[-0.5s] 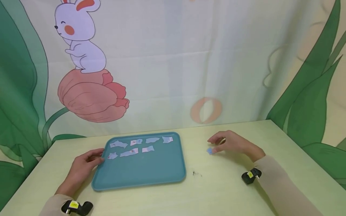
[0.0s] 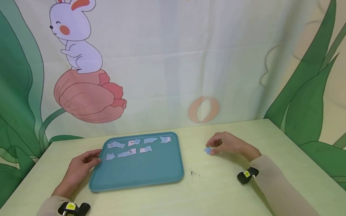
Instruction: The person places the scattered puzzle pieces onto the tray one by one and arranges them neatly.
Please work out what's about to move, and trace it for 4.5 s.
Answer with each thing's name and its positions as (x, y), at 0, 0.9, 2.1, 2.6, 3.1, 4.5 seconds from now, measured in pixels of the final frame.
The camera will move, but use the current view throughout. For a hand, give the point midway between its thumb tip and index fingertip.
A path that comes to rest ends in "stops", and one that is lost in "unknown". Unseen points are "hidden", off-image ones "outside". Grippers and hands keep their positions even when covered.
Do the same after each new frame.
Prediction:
small light-blue paper puzzle piece: (208, 150) (207, 152) (198, 144) (179, 140) (166, 143) hidden
right hand: (206, 147) (206, 149) (197, 142) (180, 140) (168, 141) unknown

